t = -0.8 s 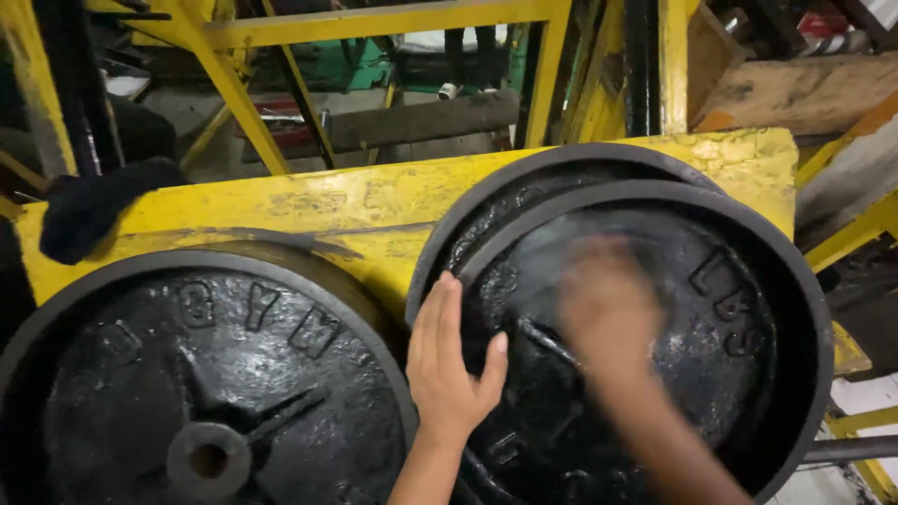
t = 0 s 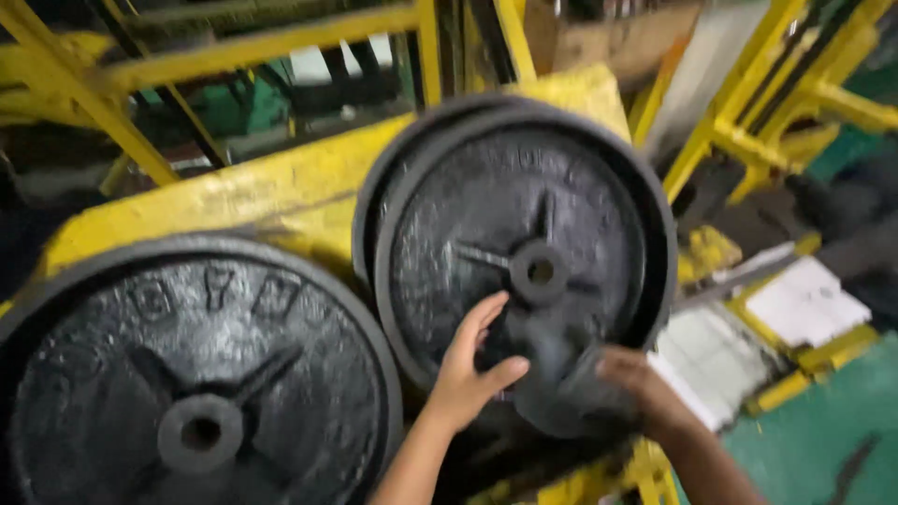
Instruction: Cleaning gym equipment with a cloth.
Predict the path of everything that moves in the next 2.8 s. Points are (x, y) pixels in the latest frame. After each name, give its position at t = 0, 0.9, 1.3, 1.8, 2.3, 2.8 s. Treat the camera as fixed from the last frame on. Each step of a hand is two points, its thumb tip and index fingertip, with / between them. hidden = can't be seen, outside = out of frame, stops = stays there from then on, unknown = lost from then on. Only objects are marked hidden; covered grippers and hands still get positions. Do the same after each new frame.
dark grey cleaning cloth: (568, 379) (589, 340) (666, 257) (655, 233) (552, 189) (449, 218)
left hand: (522, 360)/(500, 302) (571, 305)/(554, 285) (660, 264)/(626, 184) (634, 222)/(603, 209) (418, 248)/(381, 229) (359, 284)/(343, 261)
right hand: (592, 379)/(581, 381) (643, 333)/(648, 293) (700, 280)/(707, 246) (700, 214)/(717, 191) (514, 226)/(574, 156) (458, 236)/(442, 197)

